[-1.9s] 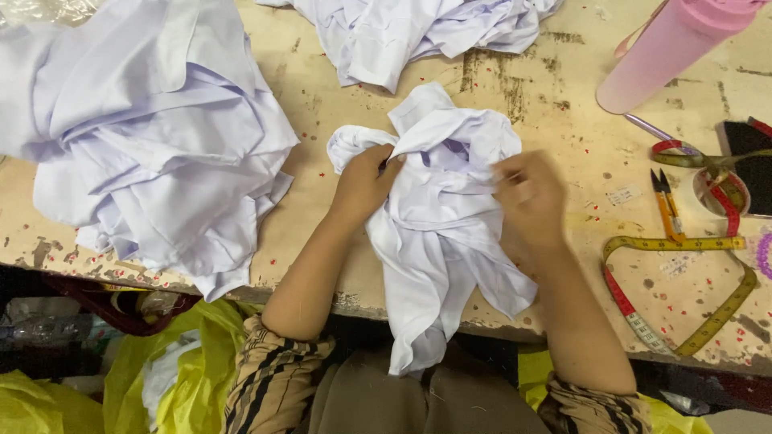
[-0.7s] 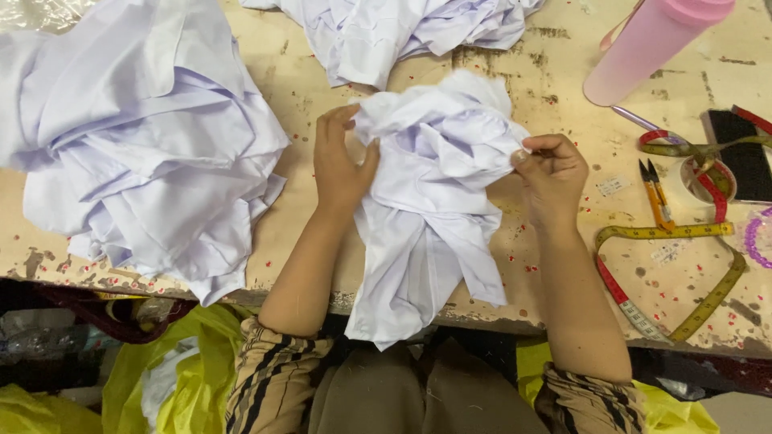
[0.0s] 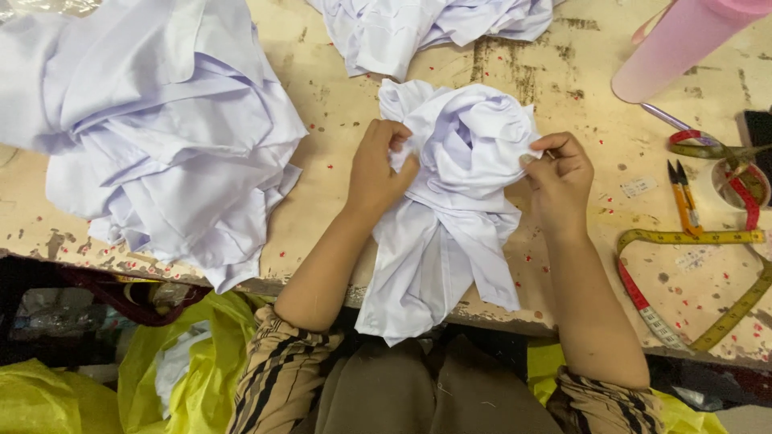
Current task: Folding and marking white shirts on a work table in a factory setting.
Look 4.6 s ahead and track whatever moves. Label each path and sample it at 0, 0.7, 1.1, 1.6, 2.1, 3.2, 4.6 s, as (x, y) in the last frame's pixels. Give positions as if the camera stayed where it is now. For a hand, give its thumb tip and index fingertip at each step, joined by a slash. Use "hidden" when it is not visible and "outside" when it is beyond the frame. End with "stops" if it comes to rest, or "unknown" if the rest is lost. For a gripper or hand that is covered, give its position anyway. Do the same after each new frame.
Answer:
white shirt: (446, 199) (439, 203) (442, 203) (442, 204) (510, 222) (541, 230) (433, 203)
masking tape roll with red core: (739, 186) (739, 186) (739, 186) (739, 186) (739, 186) (647, 168) (533, 132)
yellow, red and green measuring tape: (706, 236) (706, 236) (706, 236) (706, 236) (706, 236) (755, 258) (567, 151)
left hand: (415, 160)/(406, 137) (399, 140)/(404, 134) (420, 147)/(423, 153) (431, 151)/(435, 151) (509, 157)/(512, 161) (554, 160)/(556, 165) (392, 140)/(396, 113)
right hand: (525, 160)/(537, 152) (446, 190)/(436, 154) (516, 161)/(511, 143) (514, 179)/(523, 164) (584, 209)/(580, 200) (594, 176)/(592, 167) (567, 125)/(564, 130)

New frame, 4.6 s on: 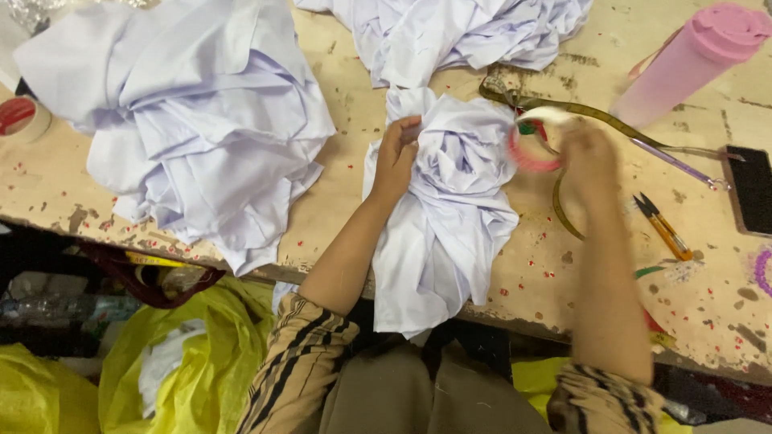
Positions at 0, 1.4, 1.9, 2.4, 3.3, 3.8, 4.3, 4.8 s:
white shirt: (444, 203) (443, 186) (443, 186) (443, 186) (443, 186) (443, 186) (439, 211) (444, 208)
masking tape roll with red core: (539, 139) (492, 199) (486, 200) (472, 166) (462, 181) (457, 179) (489, 213) (649, 197)
left hand: (411, 144)/(416, 120) (477, 203)/(488, 208) (465, 213)/(482, 226) (472, 208)/(477, 189) (472, 213)/(468, 217) (460, 213)/(457, 218) (445, 190)/(445, 198) (454, 162)/(453, 171)
right hand: (565, 142)/(563, 148) (508, 178)/(494, 193) (507, 183)/(492, 195) (480, 187)/(488, 180) (488, 186)/(500, 190) (493, 195)/(503, 203) (523, 188)/(554, 159) (597, 148)/(631, 128)

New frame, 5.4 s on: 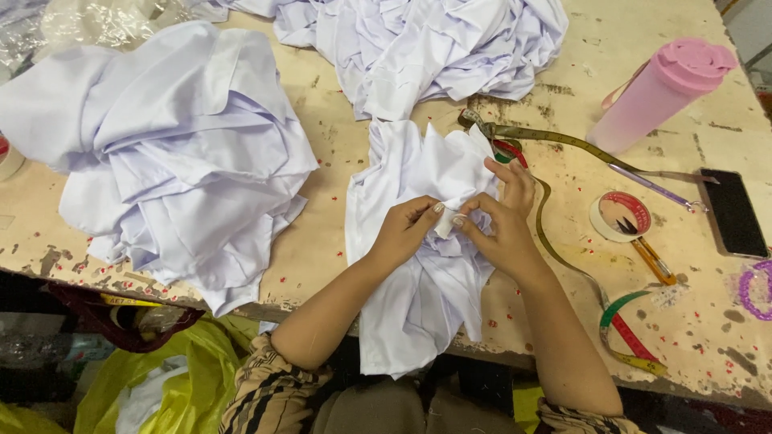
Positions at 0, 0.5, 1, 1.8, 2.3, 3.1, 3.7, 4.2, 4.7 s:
purple pen: (649, 186) (649, 186) (642, 178) (578, 183) (513, 188) (482, 195) (479, 190) (471, 187) (472, 189)
left hand: (441, 207)/(449, 215) (448, 228)/(448, 213) (435, 216)/(428, 191) (431, 210)/(446, 205) (434, 216)/(442, 206) (430, 216)/(433, 193) (422, 216)/(425, 188) stops
right hand: (450, 219)/(463, 211) (455, 213)/(464, 168) (645, 178)/(646, 171) (607, 182)/(616, 181) (535, 123)/(542, 124) (469, 167)/(449, 171) (433, 185)/(447, 192) (432, 193)/(441, 196) (431, 190)/(440, 195)

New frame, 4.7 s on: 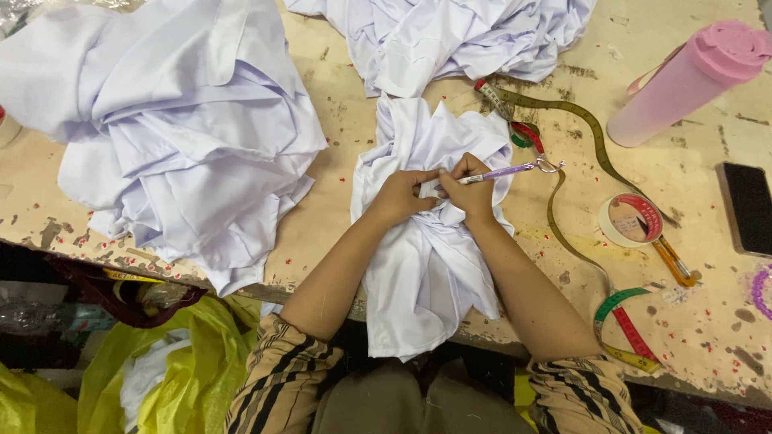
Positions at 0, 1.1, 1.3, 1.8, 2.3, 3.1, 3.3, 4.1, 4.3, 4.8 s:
purple pen: (492, 175) (536, 162) (475, 186) (507, 175) (496, 171) (489, 170) (490, 168) (489, 168) (488, 166) (589, 183)
left hand: (436, 202)/(439, 173) (444, 210)/(444, 183) (440, 194)/(439, 166) (448, 210)/(446, 182) (448, 211)/(444, 182) (445, 210)/(442, 182) (446, 211)/(442, 183) (445, 210)/(442, 182) (444, 210)/(443, 180) (427, 184)/(433, 156)
right hand: (444, 174)/(454, 179) (493, 143)/(491, 157) (486, 151)/(447, 171) (449, 167)/(467, 171) (449, 182)/(456, 184) (450, 179)/(459, 182) (450, 179)/(457, 182) (453, 179)/(460, 181) (455, 176)/(462, 181) (564, 200)/(577, 192)

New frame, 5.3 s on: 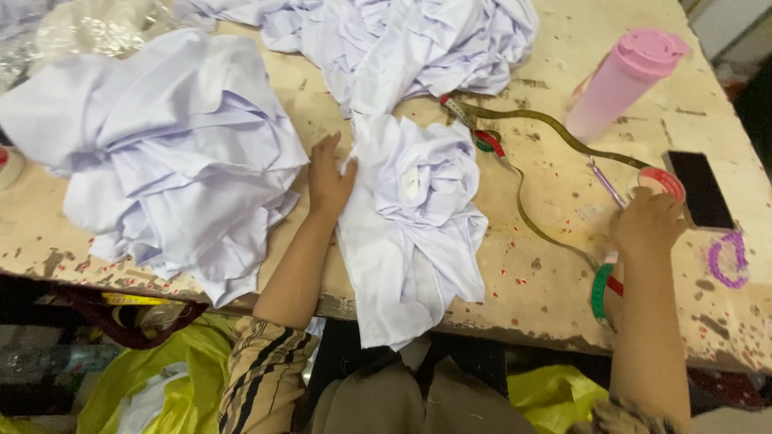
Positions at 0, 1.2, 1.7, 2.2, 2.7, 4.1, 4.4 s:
white shirt: (410, 223) (421, 196) (436, 184) (430, 218) (460, 170) (459, 160) (445, 194)
left hand: (354, 163)/(339, 137) (341, 203)/(342, 193) (339, 148)/(345, 124) (437, 204)/(421, 156) (289, 82)/(283, 50) (376, 142)/(347, 114) (346, 153)/(347, 144)
right hand: (611, 218)/(623, 207) (567, 238)/(545, 233) (522, 227)/(499, 210) (509, 118)/(498, 87) (567, 158)/(580, 90) (576, 140)/(562, 83) (514, 198)/(509, 176)

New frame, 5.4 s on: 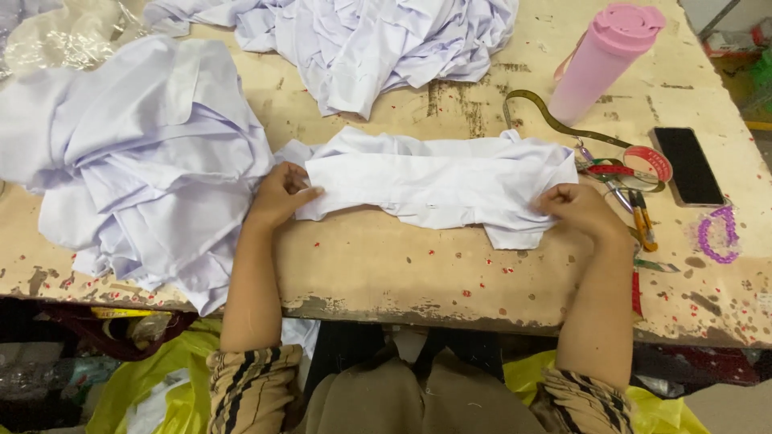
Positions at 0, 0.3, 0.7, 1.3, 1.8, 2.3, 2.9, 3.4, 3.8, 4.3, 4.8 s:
white shirt: (434, 183) (432, 181) (431, 183) (431, 181) (428, 186) (433, 172) (427, 181) (445, 176) (409, 159) (391, 173) (424, 178)
left hand: (317, 192)/(307, 181) (313, 196)/(306, 189) (314, 195)/(306, 190) (298, 172)/(287, 172) (307, 196)/(313, 182) (282, 170)/(283, 176) (292, 170)/(288, 177) (351, 160)/(350, 158) (342, 86)/(346, 95) (390, 105)/(391, 119) (352, 163)/(371, 134)
right hand: (536, 204)/(539, 204) (531, 212)/(540, 203) (517, 215)/(534, 213) (547, 182)/(560, 176) (527, 227)/(524, 215) (585, 172)/(572, 174) (553, 181)/(556, 183) (538, 145)/(552, 144) (396, 189)/(404, 150) (464, 122)/(465, 108) (485, 193)/(475, 161)

